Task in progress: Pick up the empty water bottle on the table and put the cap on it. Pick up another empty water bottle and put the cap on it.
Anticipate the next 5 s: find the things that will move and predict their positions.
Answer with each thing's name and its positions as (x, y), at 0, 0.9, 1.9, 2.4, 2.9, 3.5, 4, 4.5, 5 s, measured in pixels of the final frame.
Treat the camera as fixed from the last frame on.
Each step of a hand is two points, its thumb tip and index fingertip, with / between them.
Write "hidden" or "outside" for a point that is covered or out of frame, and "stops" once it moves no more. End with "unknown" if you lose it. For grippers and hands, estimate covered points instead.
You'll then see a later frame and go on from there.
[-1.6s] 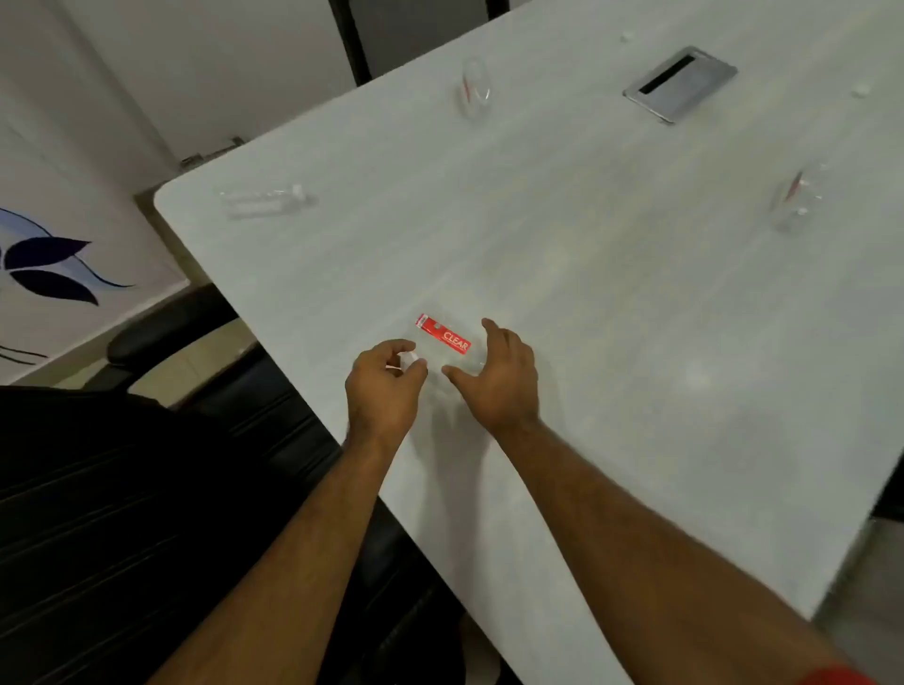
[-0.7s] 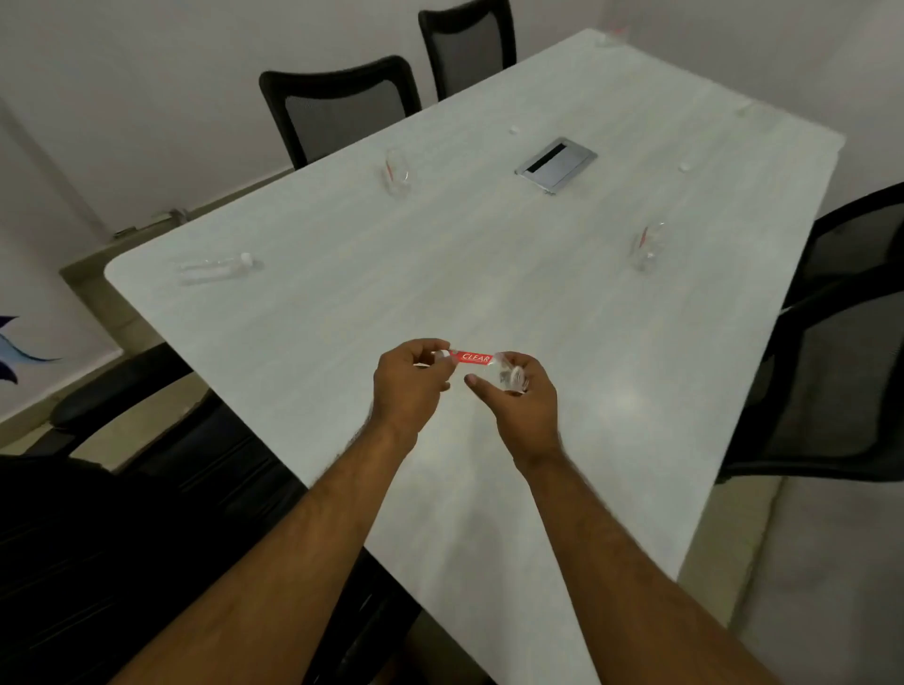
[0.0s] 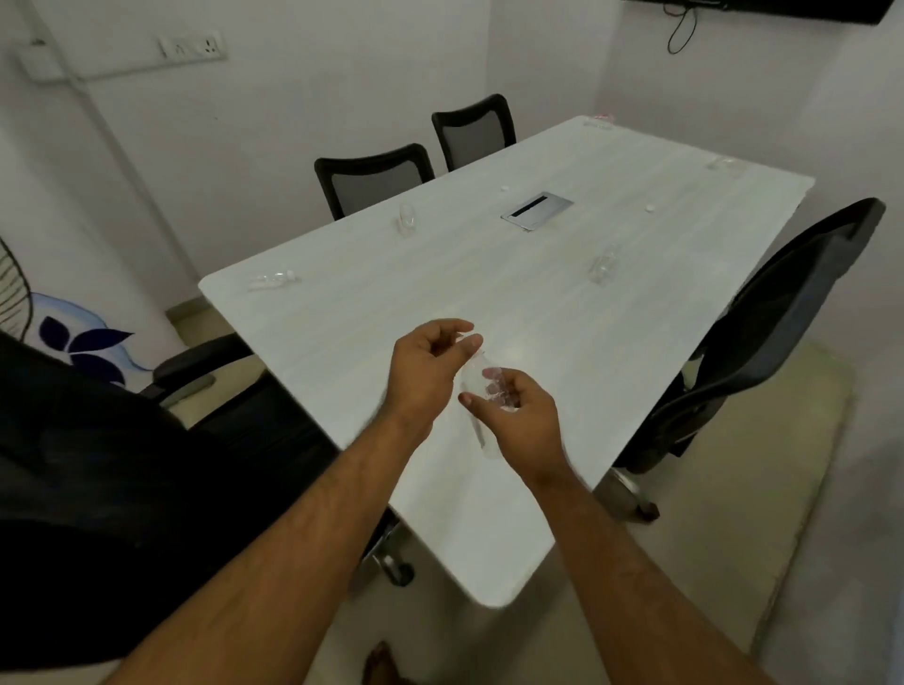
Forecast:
clear plastic bottle with red label: (484, 400) outside outside outside (53, 263) (208, 267) (165, 257) outside outside
clear plastic bottle with red label: (273, 280) (273, 280) (273, 280) (273, 280) (273, 280) (275, 276) (188, 256) outside outside
small white bottle cap: (465, 339) outside outside outside (67, 231) (224, 246) (179, 234) outside outside
left hand: (474, 342)/(472, 333) outside outside outside (86, 234)/(97, 235) (255, 275)/(274, 267) (185, 234)/(189, 247) outside outside
right hand: (466, 400)/(482, 381) outside outside outside (58, 246)/(72, 262) (213, 261)/(220, 270) (165, 250)/(177, 260) outside outside

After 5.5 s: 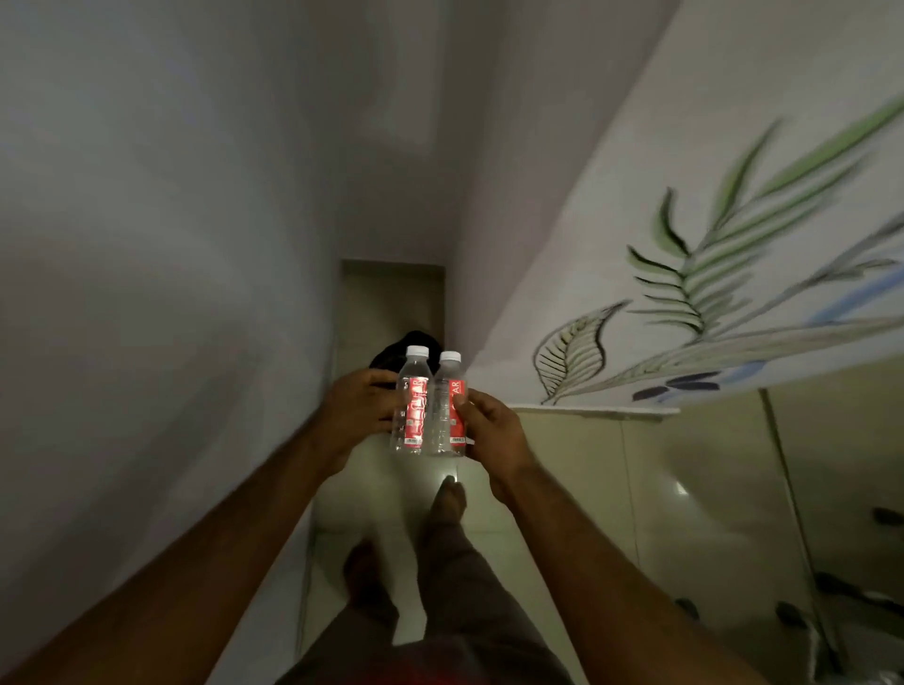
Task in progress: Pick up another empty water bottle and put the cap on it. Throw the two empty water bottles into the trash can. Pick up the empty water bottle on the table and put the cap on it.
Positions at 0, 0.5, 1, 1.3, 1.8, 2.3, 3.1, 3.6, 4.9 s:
clear plastic bottle with red label: (449, 407) (401, 385) (401, 392) (394, 389) hidden hidden hidden hidden hidden
clear plastic bottle with red label: (414, 403) (380, 384) (387, 391) (384, 391) hidden hidden hidden hidden hidden
small white bottle cap: (451, 357) (397, 359) (401, 377) (395, 376) hidden hidden hidden hidden hidden
left hand: (407, 392)/(407, 383) (380, 380)/(378, 381) (388, 382)/(385, 386) (376, 395)/(380, 394) (478, 361)/(484, 356) outside outside outside outside
right hand: (450, 393)/(444, 392) (399, 379)/(400, 380) (406, 386)/(410, 384) (399, 395)/(394, 394) (525, 368)/(513, 374) outside outside outside outside

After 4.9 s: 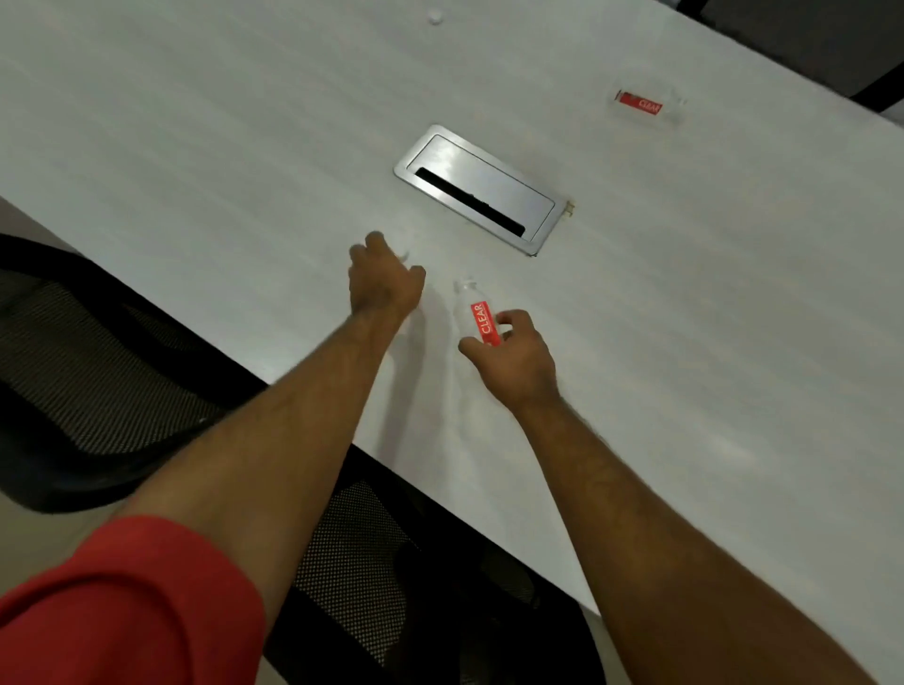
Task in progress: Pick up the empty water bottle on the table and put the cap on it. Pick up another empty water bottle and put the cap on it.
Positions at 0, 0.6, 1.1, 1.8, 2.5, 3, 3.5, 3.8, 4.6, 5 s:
clear plastic bottle with red label: (482, 322) (452, 404) outside outside outside outside outside outside outside outside
small white bottle cap: (404, 256) (410, 356) outside hidden outside outside outside outside outside outside
left hand: (416, 267)/(381, 242) (403, 363)/(406, 354) outside unknown
right hand: (463, 337)/(498, 319) (428, 435)/(464, 393) outside unknown

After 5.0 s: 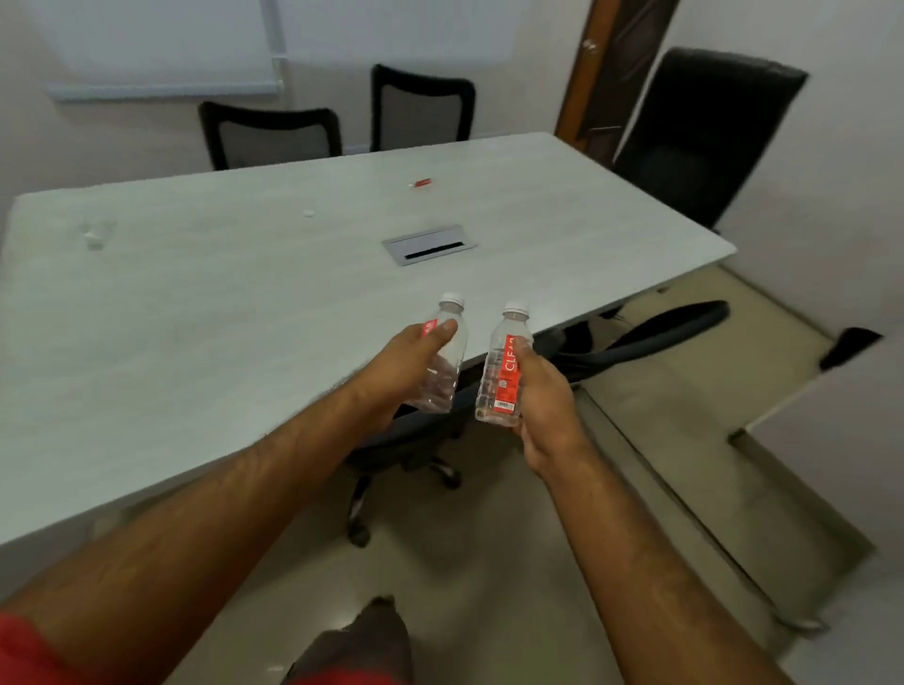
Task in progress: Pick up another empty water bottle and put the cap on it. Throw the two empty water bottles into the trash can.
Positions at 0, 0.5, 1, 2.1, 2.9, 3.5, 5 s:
clear plastic bottle with red label: (504, 367) (704, 305) (851, 277) (881, 189) outside outside hidden
clear plastic bottle with red label: (439, 356) (658, 288) (816, 262) (863, 185) outside outside hidden
small white bottle cap: (517, 309) (722, 268) (871, 252) (895, 175) outside outside hidden
left hand: (453, 318)/(451, 334) (676, 259)/(682, 273) (833, 254)/(825, 255) (871, 180)/(865, 180) outside outside outside
right hand: (516, 342)/(499, 351) (722, 288)/(705, 295) (860, 268)/(847, 276) (891, 182)/(885, 190) outside outside outside

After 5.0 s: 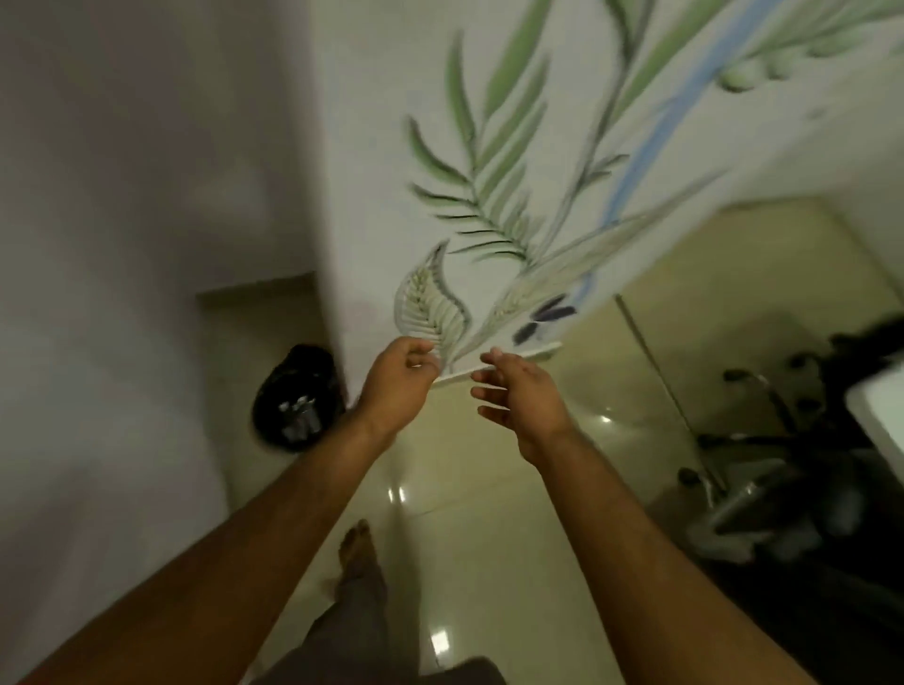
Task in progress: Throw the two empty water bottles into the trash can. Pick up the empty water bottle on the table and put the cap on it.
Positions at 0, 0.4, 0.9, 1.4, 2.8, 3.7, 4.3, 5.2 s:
left hand: (437, 359)/(434, 346) outside outside unknown
right hand: (492, 353)/(477, 359) outside unknown

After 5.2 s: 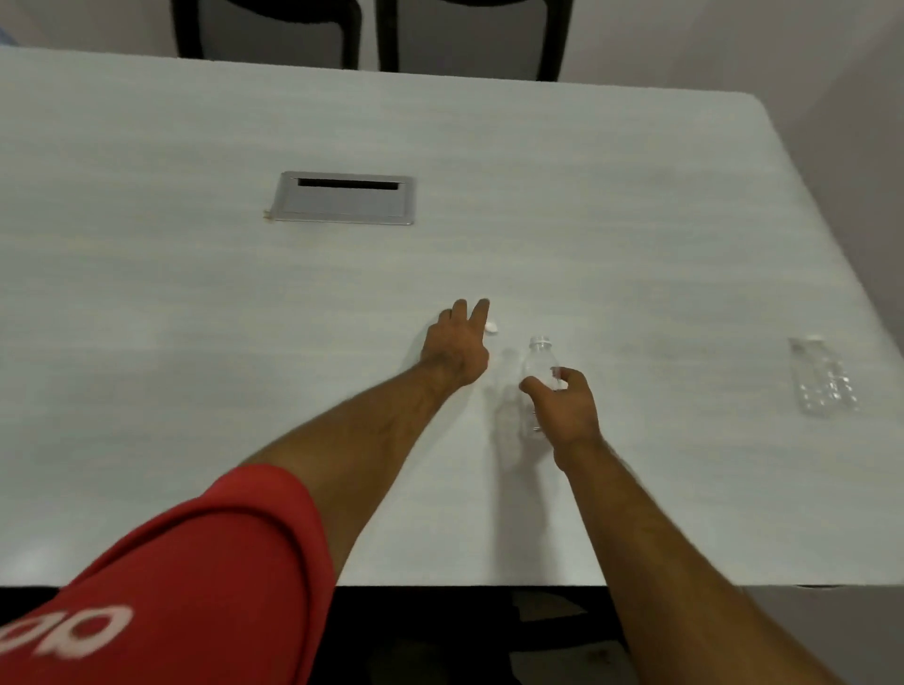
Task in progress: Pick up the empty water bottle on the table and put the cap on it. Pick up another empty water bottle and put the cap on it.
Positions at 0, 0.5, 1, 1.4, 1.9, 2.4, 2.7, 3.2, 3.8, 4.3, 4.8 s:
clear plastic bottle with red label: (540, 387) (587, 398) (664, 427) (795, 460) outside outside outside (888, 414) (860, 478) outside outside
clear plastic bottle with red label: (821, 374) (821, 374) (821, 374) (821, 374) (821, 374) (821, 374) (821, 374) (825, 383) (882, 534) outside hidden
small white bottle cap: (490, 328) (551, 342) (659, 366) (804, 412) outside outside outside outside outside outside hidden
left hand: (475, 348)/(477, 303) (517, 383)/(520, 375) (656, 371)/(667, 359) (821, 405)/(820, 401) outside outside outside (870, 390)/(821, 385) outside outside unknown
right hand: (520, 380)/(542, 372) (586, 395)/(604, 385) (659, 460)/(689, 427) (808, 491)/(849, 450) outside outside outside outside outside outside unknown

